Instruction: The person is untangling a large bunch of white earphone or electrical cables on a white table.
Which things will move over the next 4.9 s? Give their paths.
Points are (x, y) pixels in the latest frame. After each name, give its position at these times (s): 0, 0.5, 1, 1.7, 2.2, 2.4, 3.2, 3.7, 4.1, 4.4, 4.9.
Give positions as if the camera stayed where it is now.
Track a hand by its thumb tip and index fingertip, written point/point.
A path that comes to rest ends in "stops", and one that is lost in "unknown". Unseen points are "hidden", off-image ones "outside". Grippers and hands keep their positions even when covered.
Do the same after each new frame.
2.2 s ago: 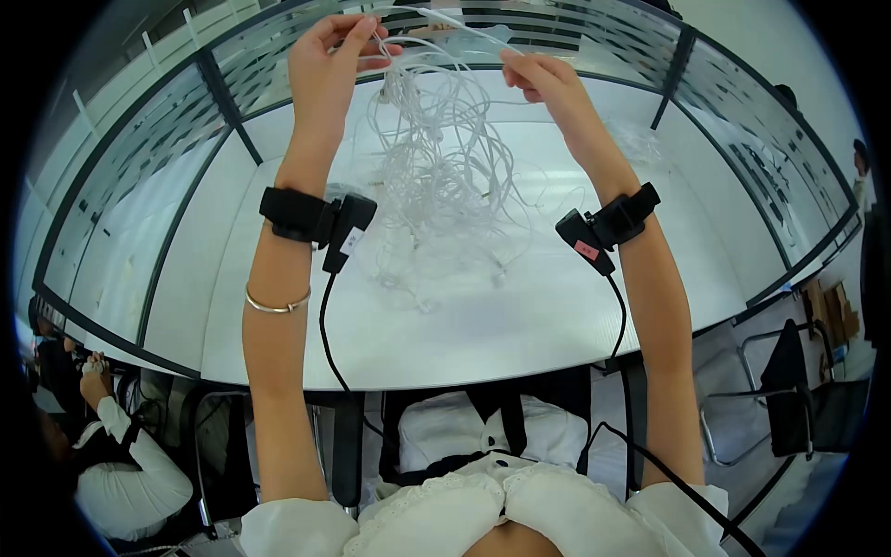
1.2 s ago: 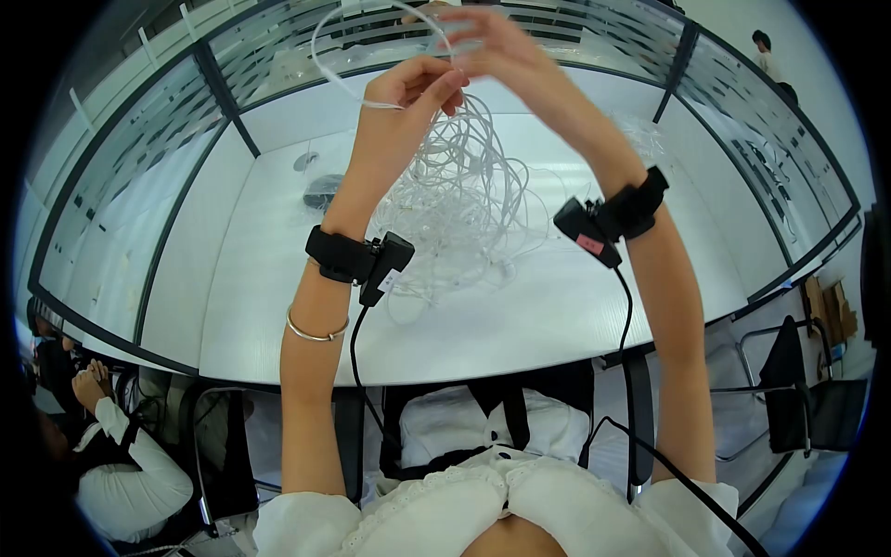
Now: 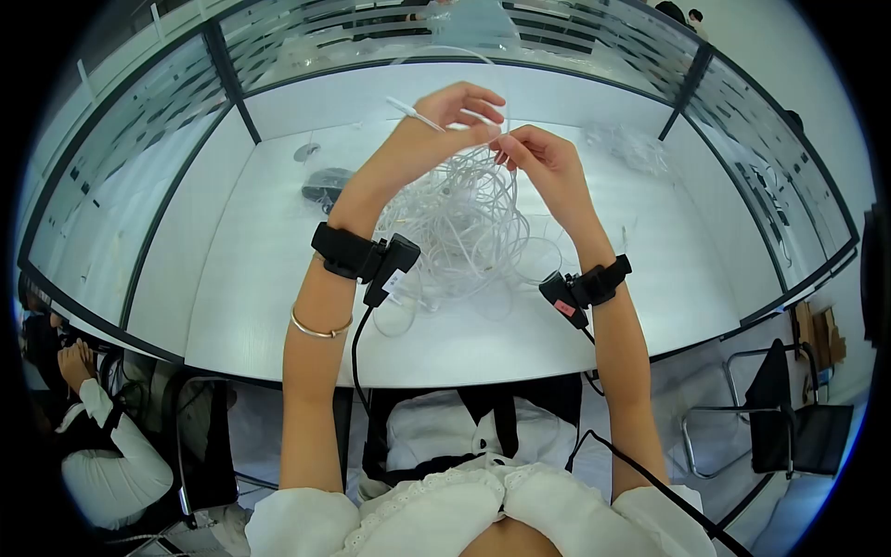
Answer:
tangled bunch of white earphone cables: (459, 216) (461, 231) (458, 229) (458, 240) (457, 233) (455, 230) (469, 248) (462, 230) (462, 233) (467, 229) (458, 230)
left hand: (496, 125)/(501, 111) (467, 184)/(478, 158) (446, 177)/(455, 159) (454, 191)/(456, 167) (435, 180)/(432, 160) (417, 176)/(421, 146) (484, 217)/(472, 214) (435, 179)/(435, 158) (418, 188)/(439, 153) (421, 195)/(475, 158) (411, 188)/(423, 175)
right hand: (503, 141)/(497, 149) (518, 142)/(514, 160) (540, 134)/(521, 137) (481, 198)/(482, 196) (526, 148)/(510, 175) (538, 135)/(511, 172) (538, 136)/(499, 167) (491, 193)/(487, 186) (473, 204)/(477, 206) (502, 168)/(500, 172) (620, 122)/(603, 162)

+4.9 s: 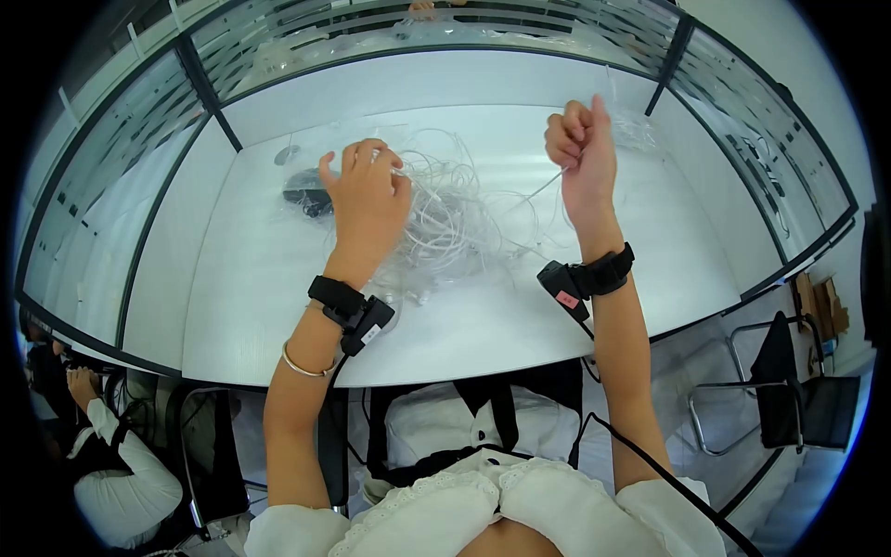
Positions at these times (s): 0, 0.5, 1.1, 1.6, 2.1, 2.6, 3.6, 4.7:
tangled bunch of white earphone cables: (437, 220) (440, 214) (426, 198) (426, 216) (409, 224) (420, 220) (394, 196) (415, 219)
left hand: (388, 181)/(399, 167) (411, 199)/(421, 204) (465, 240)/(462, 237) (370, 217)/(373, 225) (339, 235)/(342, 241) (175, 203)/(190, 200) unknown
right hand: (598, 94)/(584, 137) (645, 80)/(594, 125) (635, 105)/(594, 153) (572, 163)/(563, 193) (425, 224)/(415, 198) (547, 224)/(530, 217) (328, 271)/(307, 252) (471, 261)/(452, 223)

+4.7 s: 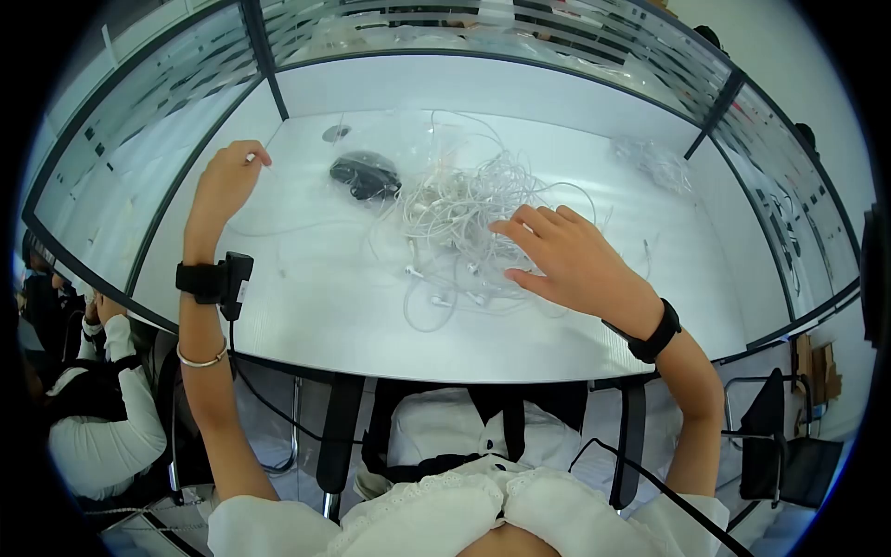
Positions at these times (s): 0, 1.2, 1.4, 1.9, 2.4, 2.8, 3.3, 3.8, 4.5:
tangled bunch of white earphone cables: (471, 223) (473, 225) (473, 231) (464, 220) (481, 225) (536, 202) (554, 208) (527, 220) (509, 214)
left hand: (255, 161)/(263, 165) (387, 191)/(380, 192) (302, 101)/(313, 97) (146, 120)/(161, 111) (114, 168)/(123, 166) (128, 163)/(137, 160) (234, 164)/(241, 168) (279, 232)/(274, 231) (457, 182)/(467, 140)
right hand: (517, 271)/(507, 233) (528, 227)/(517, 197) (487, 217)/(477, 179) (450, 256)/(435, 232) (508, 235)/(502, 220) (589, 188)/(583, 175) (613, 191)/(599, 175) (524, 241)/(525, 235) (487, 184)/(481, 190)

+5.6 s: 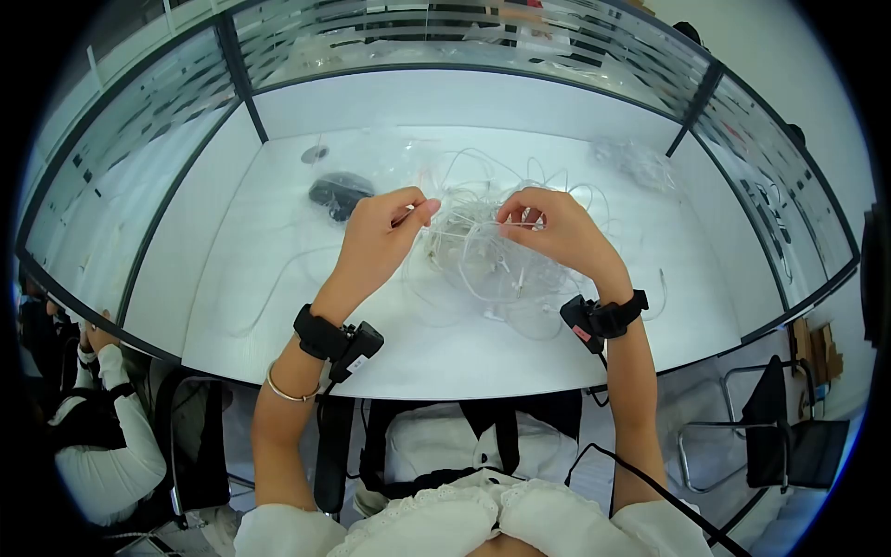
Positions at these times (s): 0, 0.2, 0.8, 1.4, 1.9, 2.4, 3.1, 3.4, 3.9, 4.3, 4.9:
tangled bunch of white earphone cables: (494, 244) (497, 246) (495, 252) (502, 253) (503, 252) (505, 253) (491, 265) (487, 259) (503, 256) (505, 237) (512, 252)
left hand: (433, 204)/(418, 225) (424, 197)/(410, 215) (442, 212)/(439, 224) (449, 220)/(457, 230) (471, 244)/(455, 237) (469, 236)/(462, 219) (462, 233)/(461, 233) (452, 216)/(453, 217) (474, 248)/(479, 225) (394, 176)/(413, 202) (459, 264)/(451, 262)
right hand: (508, 226)/(509, 222) (504, 221)/(506, 218) (495, 208)/(494, 200) (481, 238)/(484, 232) (508, 203)/(513, 211) (552, 176)/(535, 195) (482, 261)/(479, 215) (494, 248)/(480, 199) (525, 222)/(508, 183) (544, 206)/(551, 193) (545, 217)/(558, 218)

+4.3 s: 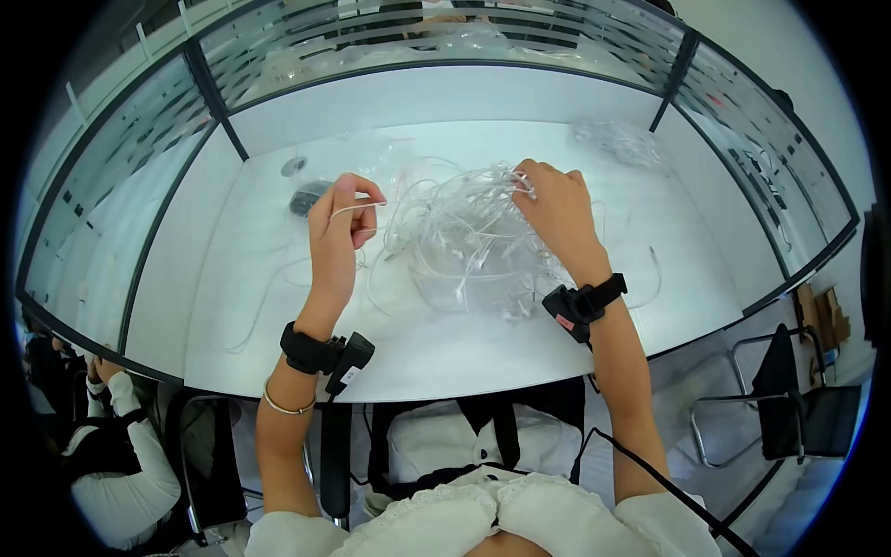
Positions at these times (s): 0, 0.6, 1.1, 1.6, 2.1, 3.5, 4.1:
tangled bunch of white earphone cables: (476, 230) (486, 244) (478, 248) (481, 245) (473, 248) (470, 250) (466, 252)
left hand: (353, 183)/(376, 206) (430, 262)/(423, 261) (423, 238)/(418, 249) (403, 207)/(408, 247) (451, 234)/(447, 222) (460, 200)/(453, 207) (456, 202)/(453, 210)
right hand: (518, 194)/(523, 180) (518, 205)/(533, 205) (537, 238)/(538, 194) (454, 254)/(464, 246) (466, 138)/(474, 200) (488, 233)/(473, 198) (483, 212)/(474, 202)

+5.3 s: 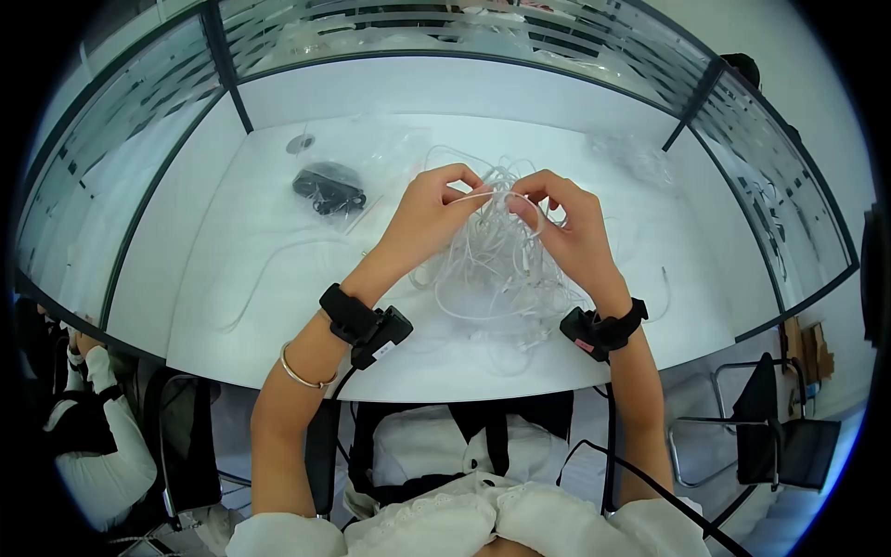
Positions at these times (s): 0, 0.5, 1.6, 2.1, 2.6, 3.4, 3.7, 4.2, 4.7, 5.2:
tangled bunch of white earphone cables: (501, 251) (509, 254) (509, 255) (515, 247) (503, 250) (487, 244) (487, 250) (489, 241) (480, 242) (491, 243)
left hand: (488, 195)/(478, 199) (509, 215)/(505, 204) (504, 219)/(501, 208) (498, 212)/(478, 190) (407, 137)/(400, 179) (380, 187)/(335, 202) (409, 215)/(347, 222) (395, 189)/(341, 218) (376, 165)/(335, 206) (429, 295)/(405, 297)
right hand: (513, 204)/(515, 200) (529, 194)/(528, 187) (541, 194)/(536, 209) (616, 173)/(616, 208) (681, 296)/(673, 314) (460, 285)/(451, 263) (476, 263)/(474, 249) (518, 205)/(509, 201) (493, 222)/(492, 216) (505, 223)/(498, 206)

